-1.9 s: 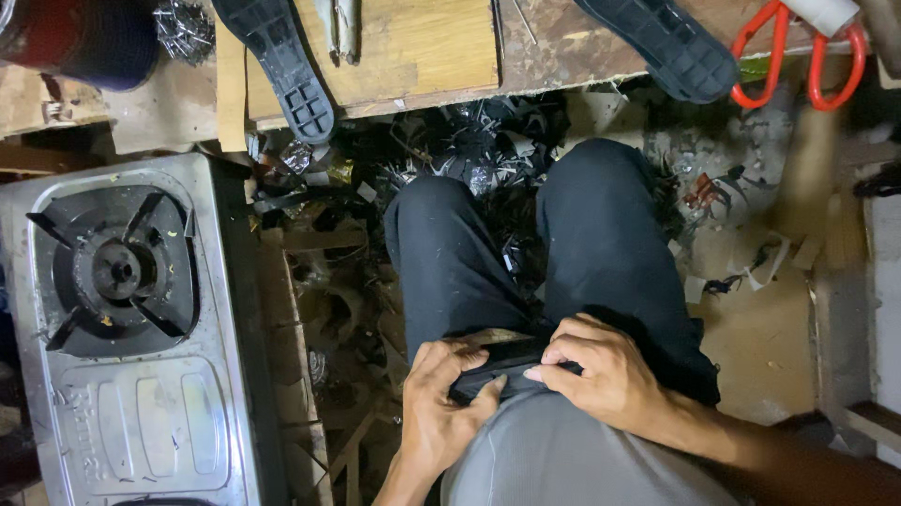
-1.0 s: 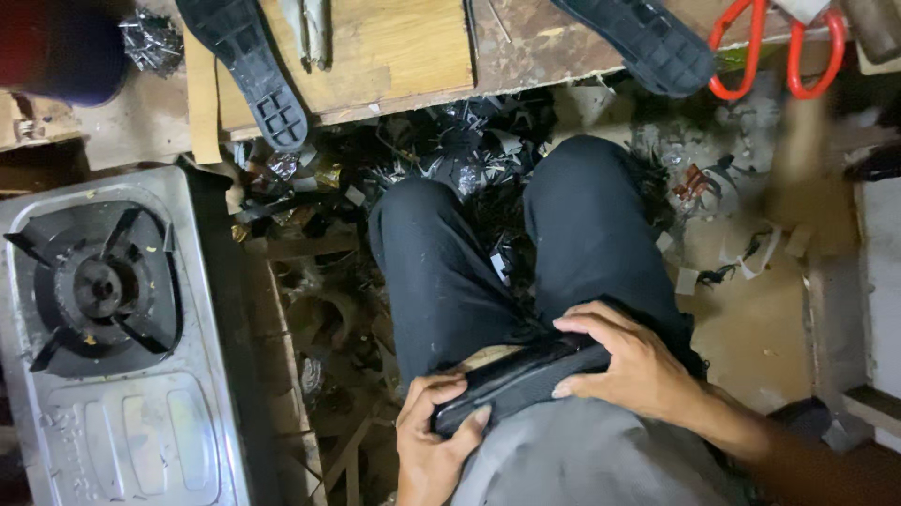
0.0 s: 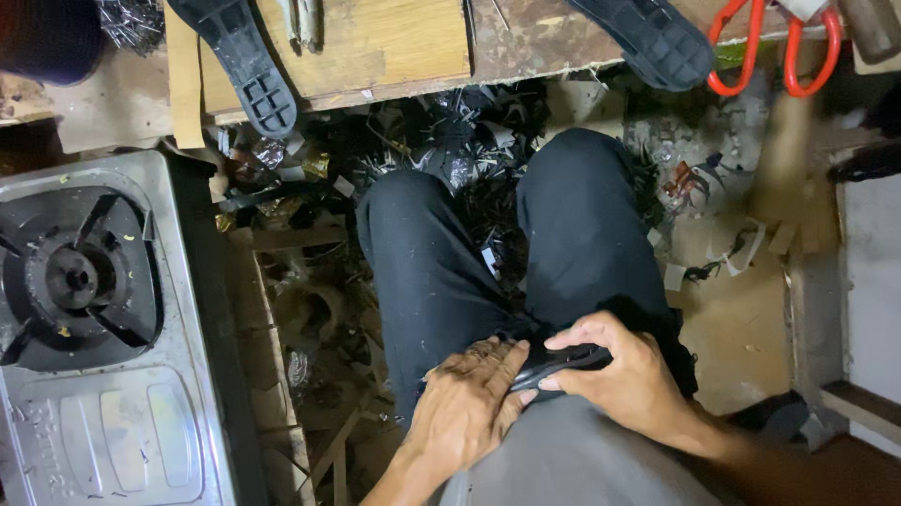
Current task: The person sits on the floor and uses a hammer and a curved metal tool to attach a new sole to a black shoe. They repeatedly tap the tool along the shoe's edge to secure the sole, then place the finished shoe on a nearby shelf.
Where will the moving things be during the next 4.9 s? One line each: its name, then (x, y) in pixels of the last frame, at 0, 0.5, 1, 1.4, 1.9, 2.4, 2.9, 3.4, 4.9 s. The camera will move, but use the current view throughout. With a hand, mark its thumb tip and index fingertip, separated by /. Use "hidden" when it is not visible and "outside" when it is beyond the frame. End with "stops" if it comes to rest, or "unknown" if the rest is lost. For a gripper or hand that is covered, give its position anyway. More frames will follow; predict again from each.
black shoe on a wooden last: (532, 368) (541, 375) (542, 378) (527, 376) (533, 293) (532, 324) (529, 321) (491, 288) (525, 317)
left hand: (531, 397)/(521, 340) (523, 404)/(513, 351) (525, 413)/(516, 361) (519, 408)/(509, 355) (507, 343)/(471, 220) (527, 283)/(445, 176) (449, 267)/(440, 201) (420, 280)/(415, 264) (424, 216)/(440, 184)
right hand: (555, 381)/(562, 341) (583, 387)/(583, 363) (578, 393)/(573, 356) (561, 392)/(552, 358) (566, 362)/(517, 288) (564, 375)/(548, 303) (575, 343)/(530, 323) (543, 302)/(539, 263) (575, 299)/(508, 254)

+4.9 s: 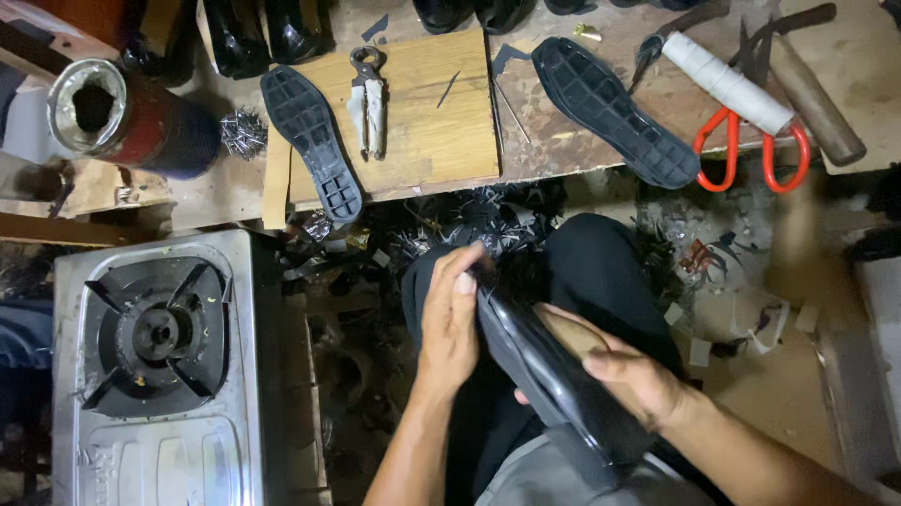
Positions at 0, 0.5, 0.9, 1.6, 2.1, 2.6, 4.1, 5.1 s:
black shoe on a wooden last: (552, 377) (544, 358) (525, 343) (534, 336) (541, 337) (542, 344) (540, 400) (555, 396)
left hand: (465, 285)/(478, 259) (511, 327)/(483, 265) (476, 320)/(425, 272) (527, 362)/(522, 323) (528, 369)/(524, 333) (532, 387)/(527, 353) (444, 349)/(472, 303) (516, 297)/(529, 283)
right hand: (597, 361)/(535, 320) (579, 346)/(547, 301) (568, 314)/(551, 288) (554, 360)/(562, 347) (570, 364)/(564, 321) (588, 382)/(570, 332) (596, 408)/(552, 432) (684, 74)/(697, 17)

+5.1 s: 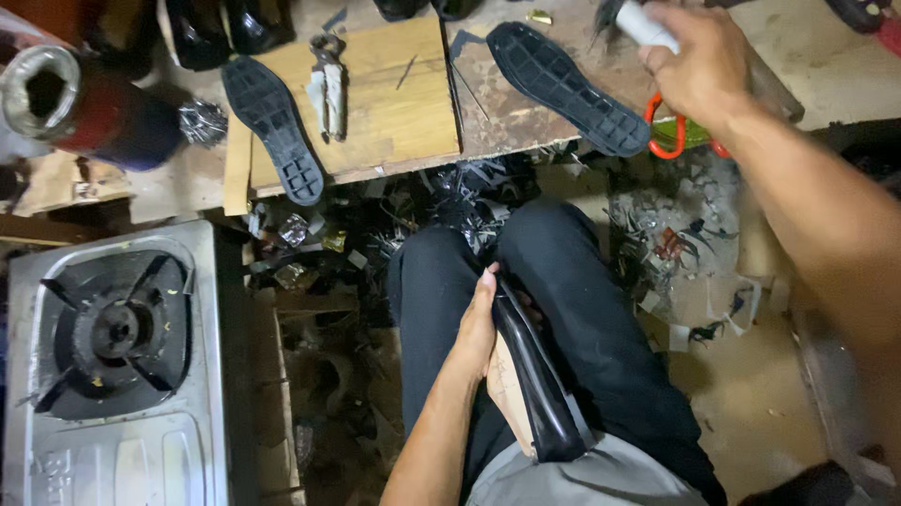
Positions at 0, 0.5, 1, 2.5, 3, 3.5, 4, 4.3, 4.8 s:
black shoe on a wooden last: (529, 374) (536, 371) (536, 374) (533, 355) (535, 356) (547, 354) (580, 435) (606, 422) (576, 343)
hammer with white wrapped handle: (662, 37) (667, 394) (650, 391) (625, 298) (622, 289) (687, 358) (706, 386) (692, 374) (707, 390)
left hand: (485, 275)/(500, 264) (490, 271)/(503, 261) (498, 275)/(507, 265) (513, 280)/(507, 267) (556, 314)/(504, 271) (589, 368)/(557, 301) (609, 458)/(583, 381) (644, 475)/(576, 327) (533, 371)/(566, 364)
right hand: (625, 37)/outside (622, 376)/(600, 360) (584, 374)/(584, 363) (572, 311)/(571, 318) (558, 286)/(565, 303) (621, 363)/(608, 330) (645, 415)/(630, 394) (632, 409)/(614, 331) (645, 386)/(656, 328)

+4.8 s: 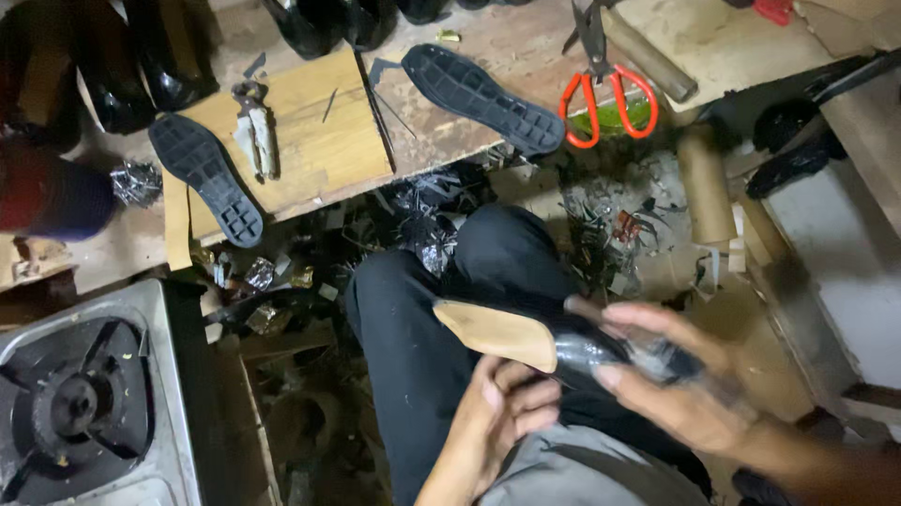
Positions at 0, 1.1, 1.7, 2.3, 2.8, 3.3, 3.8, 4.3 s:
black shoe on a wooden last: (532, 342) (477, 336) (482, 343) (486, 341) (487, 359) (476, 338) (475, 332) (470, 381)
hammer with white wrapped handle: (662, 365) (611, 387) (565, 332) (586, 319) (590, 335) (585, 303) (573, 276) (626, 362)
left hand: (496, 378)/(531, 364) (468, 350)/(508, 341) (473, 358)/(512, 355) (456, 349)/(464, 318) (463, 298)/(462, 292) (471, 298)/(469, 297) (464, 294)/(463, 289) (495, 412)/(470, 370)
right hand: (600, 373)/(603, 314) (548, 385)/(552, 377) (522, 323)/(546, 359) (555, 303)/(533, 296) (549, 327)/(536, 317) (548, 302)/(531, 306) (524, 293)/(516, 292) (567, 392)/(546, 366)

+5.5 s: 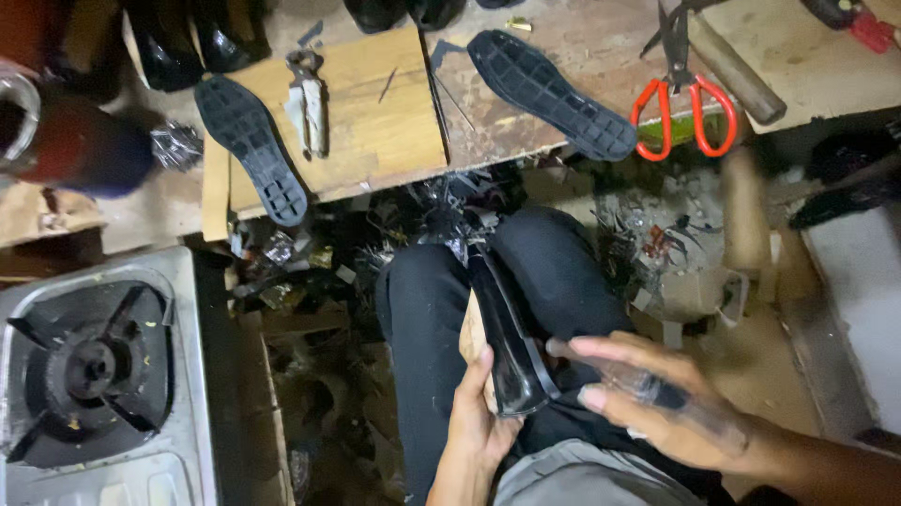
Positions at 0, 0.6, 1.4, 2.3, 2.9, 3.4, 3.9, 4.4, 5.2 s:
black shoe on a wooden last: (501, 335) (504, 324) (507, 335) (472, 282) (493, 271) (507, 261) stops
hammer with white wrapped handle: (650, 394) (649, 379) (642, 349) (587, 377) (547, 301) (768, 383) (778, 351) (785, 313) (610, 201)
left hand: (484, 351)/(514, 341) (506, 347)/(508, 330) (507, 350)/(513, 335) (446, 327)/(433, 291) (436, 275)/(440, 271) (503, 308)/(480, 225) (502, 304)/(478, 225) (501, 305)/(483, 222) (499, 311)/(479, 227)
right hand: (590, 401)/(578, 359) (591, 386)/(576, 372) (578, 354)/(577, 366) (577, 395)/(562, 351) (536, 324)/(539, 296) (642, 316)/(647, 304) (627, 338)/(637, 325) (691, 320)/(686, 288) (594, 229)/(619, 199)

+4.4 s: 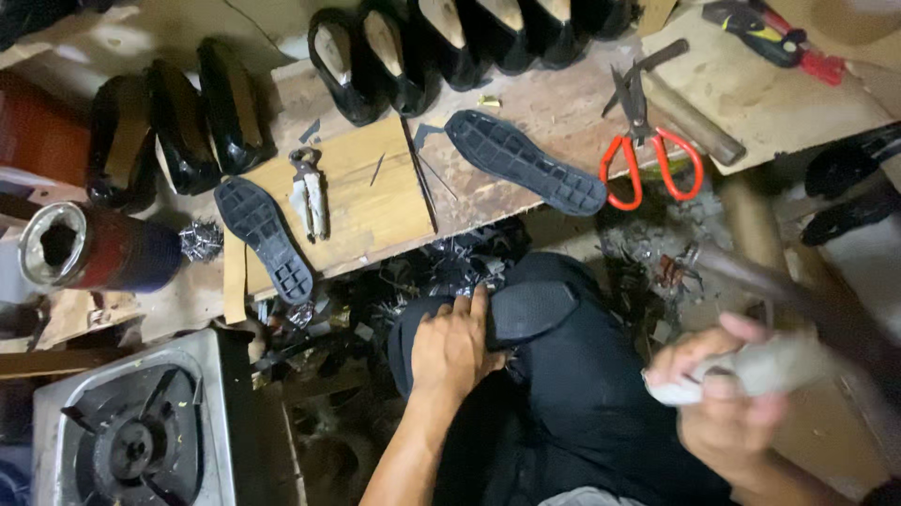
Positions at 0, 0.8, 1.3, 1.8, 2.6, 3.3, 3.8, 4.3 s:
black shoe on a wooden last: (504, 316) (504, 320) (502, 321) (501, 317) (505, 359) (519, 372) (493, 328) (501, 314)
hammer with white wrapped handle: (774, 358) (597, 252) (588, 138) (580, 127) (597, 137) stops
left hand: (502, 363)/(477, 284) (502, 369)/(474, 290) (502, 365)/(474, 289) (501, 361)/(472, 283) (488, 394)/(468, 327) (494, 405)/(485, 337) (490, 373)/(462, 302) (489, 366)/(463, 283)
right hand: (674, 374)/(669, 340) (580, 284)/(602, 252) (579, 161)/(584, 116) (570, 156)/(576, 121) (545, 344)/(534, 322) (543, 359)/(541, 336) (545, 315)/(529, 309) (551, 294)/(539, 282)

